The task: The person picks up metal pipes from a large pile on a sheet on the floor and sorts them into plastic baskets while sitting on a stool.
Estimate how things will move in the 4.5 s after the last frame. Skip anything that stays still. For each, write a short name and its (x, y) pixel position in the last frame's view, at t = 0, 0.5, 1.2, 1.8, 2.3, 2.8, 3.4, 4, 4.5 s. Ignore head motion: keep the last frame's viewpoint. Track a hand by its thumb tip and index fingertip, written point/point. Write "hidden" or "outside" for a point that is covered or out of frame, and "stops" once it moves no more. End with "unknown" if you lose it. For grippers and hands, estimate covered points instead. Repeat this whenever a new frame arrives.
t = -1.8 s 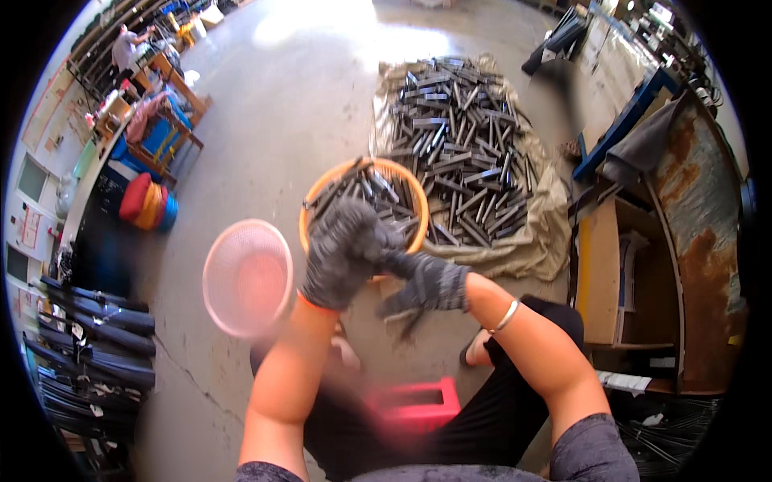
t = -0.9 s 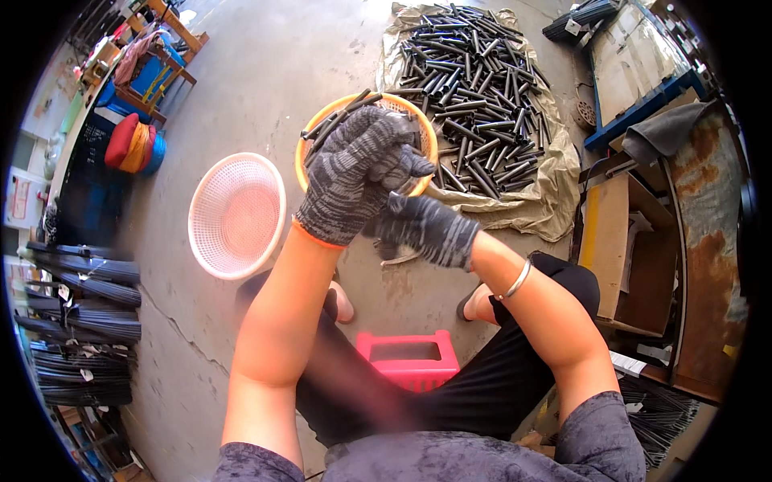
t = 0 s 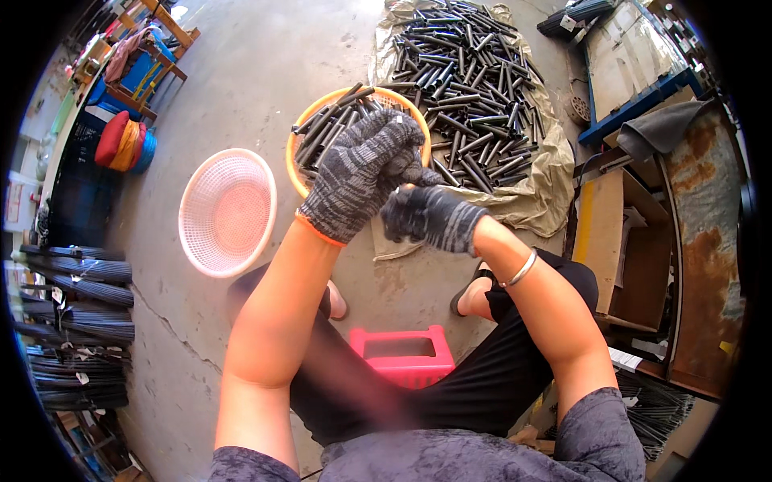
dark metal pipe: (426, 264) (426, 264) (412, 218) hidden hidden (445, 124) (406, 127) (364, 132) (373, 122)
crumpled clear plastic film: (502, 92) (500, 85) (558, 108) (532, 97) (519, 97) (446, 135) (429, 130) (506, 124) (477, 135)
left hand: (401, 134)/(408, 130) (404, 198)/(402, 178) (407, 223)/(403, 222) (409, 251)/(404, 240) (430, 227)/(426, 211) (422, 177)/(423, 121) (390, 162)/(398, 149) (390, 167)/(387, 127) (383, 159)/(392, 133)
right hand: (392, 203)/(386, 192) (543, 80)/(526, 99) (575, 116)/(565, 126) (543, 101)/(531, 112) (523, 92)/(513, 98) (413, 174)/(413, 152) (409, 157)/(406, 143) (523, 98)/(518, 100) (485, 149)/(462, 133)

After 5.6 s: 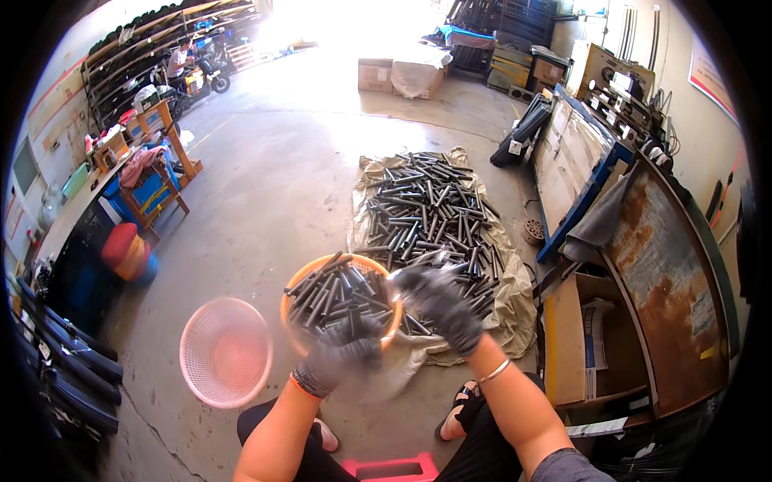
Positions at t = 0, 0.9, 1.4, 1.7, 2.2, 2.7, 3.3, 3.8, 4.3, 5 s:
dark metal pipe: (356, 331) (358, 338) (367, 341) (359, 339) (370, 337) (363, 329) (366, 328) (371, 326) (355, 321) (336, 310)
crumpled clear plastic film: (422, 275) (391, 343) (399, 362) (399, 328) (386, 377) (420, 340) (412, 311) (401, 351) (458, 286) (429, 325)
right hand: (413, 304)/(402, 292) (393, 366)/(379, 350) (404, 368)/(394, 348) (394, 342)/(383, 325) (400, 358)/(388, 334) (447, 308)/(421, 308) (401, 333)/(395, 318) (409, 343)/(399, 336) (471, 273)/(462, 275) (429, 330)/(420, 322)

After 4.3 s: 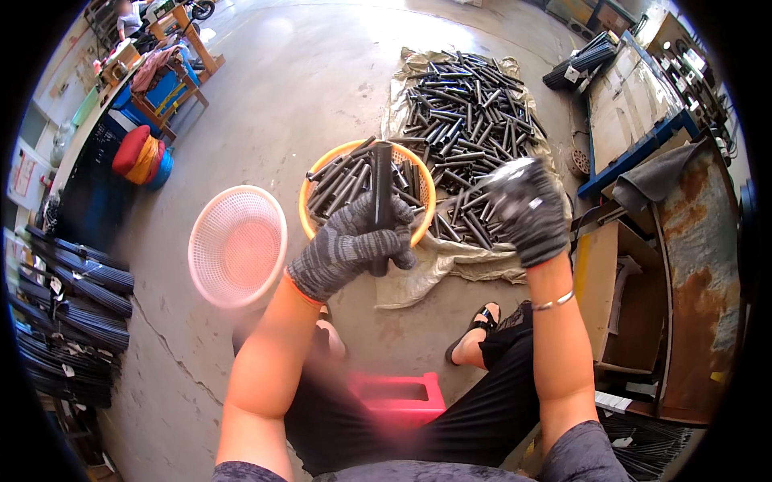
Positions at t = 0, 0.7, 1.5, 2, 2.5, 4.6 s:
dark metal pipe: (381, 208) (358, 193) (270, 177) (231, 176) (221, 182) (328, 201)
crumpled clear plastic film: (509, 187) (466, 228) (359, 176) (320, 156) (308, 164) (425, 365)
left hand: (399, 236)/(408, 212) (395, 232)/(392, 212) (310, 189)/(300, 183) (256, 171)/(248, 170) (247, 175)/(240, 176) (339, 201)/(349, 200)
right hand: (527, 174)/(516, 174) (471, 234)/(460, 222) (481, 199)/(478, 194) (452, 231)/(438, 228) (404, 258)/(399, 253) (397, 255)/(396, 248)

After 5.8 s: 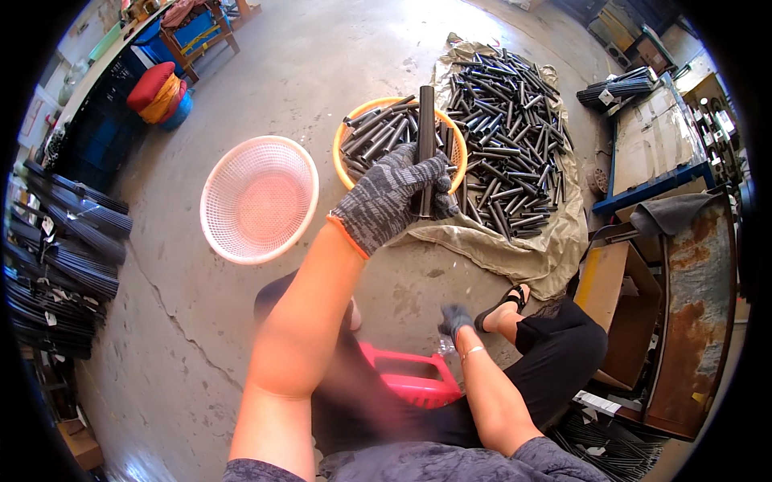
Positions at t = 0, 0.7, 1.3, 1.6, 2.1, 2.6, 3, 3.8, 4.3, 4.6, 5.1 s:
dark metal pipe: (426, 152) (459, 206) (435, 168) (365, 120) (388, 138) (461, 185) (503, 191) (508, 203) (511, 200) (507, 195) (504, 203)
left hand: (441, 162)/(449, 166) (468, 209)/(464, 206) (445, 173)/(445, 176) (387, 115)/(396, 122) (399, 124)/(410, 127) (463, 200)/(465, 184) (498, 217)/(495, 202) (500, 191)/(507, 183) (499, 187)/(506, 179) (491, 176)/(499, 164) (493, 186)/(491, 169)
right hand: (443, 304)/(446, 300) (428, 283)/(429, 283) (451, 238)/(442, 243) (433, 308)/(435, 310) (453, 218)/(454, 211) (463, 245)/(465, 219) (462, 241)/(460, 228) (465, 255)/(463, 232) (468, 250)/(473, 227) (472, 247)/(466, 242) (465, 251)/(467, 239)

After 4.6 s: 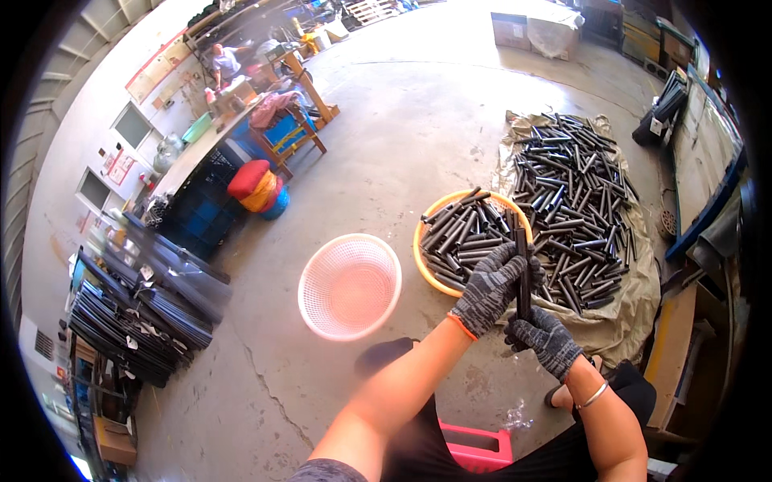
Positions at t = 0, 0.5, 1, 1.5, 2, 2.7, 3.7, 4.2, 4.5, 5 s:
dark metal pipe: (522, 277) (521, 285) (512, 273) (512, 274) (503, 281) (507, 289) (472, 273) (358, 282) (349, 314) (349, 314)
left hand: (521, 260)/(529, 248) (527, 268)/(526, 252) (531, 286)/(535, 263) (530, 289)/(537, 265) (523, 272)/(528, 247) (526, 278)/(531, 253) (488, 251)/(489, 240) (425, 309)/(429, 284) (465, 334)/(478, 303) (468, 344)/(478, 317)
right hand: (514, 324)/(512, 321) (510, 329)/(515, 318) (509, 325)/(508, 311) (511, 320)/(508, 322) (507, 325)/(501, 323) (500, 335)/(508, 331) (487, 375)/(493, 351) (493, 401)/(495, 376) (494, 402)/(496, 379) (498, 404)/(500, 383)

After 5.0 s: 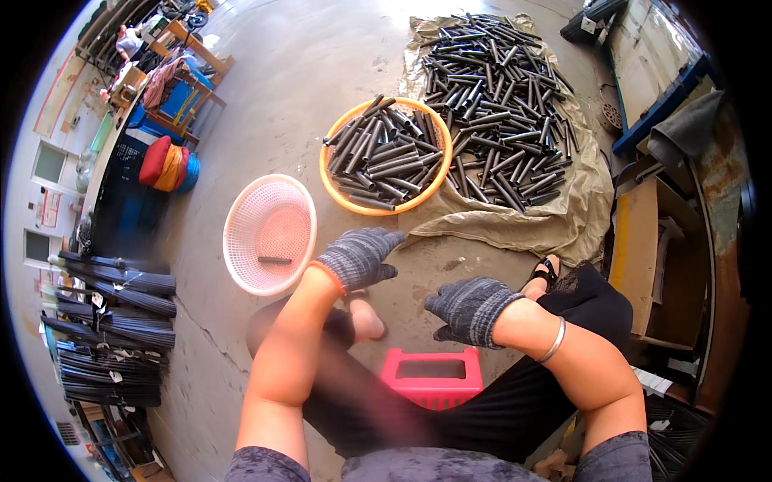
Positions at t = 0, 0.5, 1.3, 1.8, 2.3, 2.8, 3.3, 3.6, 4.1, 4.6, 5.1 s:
dark metal pipe: hidden hidden hidden hidden hidden (430, 218) (422, 215) (395, 254) (390, 247) (425, 245) (432, 226)
left hand: (391, 270)/(397, 236) (376, 283)/(380, 261) (381, 226)/(379, 212) (409, 192)/(410, 189) (429, 189)/(429, 180) (428, 230)/(441, 201) (429, 232)/(429, 190) (407, 229)/(413, 184) (412, 242)/(392, 161) (443, 278)/(420, 175) (446, 256)/(442, 206)
right hand: (440, 336)/(439, 309) (439, 328)/(438, 305) (438, 315)/(427, 286) (438, 333)/(441, 332) (449, 335)/(449, 325) (447, 228)/(457, 198) (447, 204)/(445, 197) (464, 200)/(465, 198) (444, 231)/(440, 212) (431, 256)/(423, 219) (445, 230)/(454, 226)

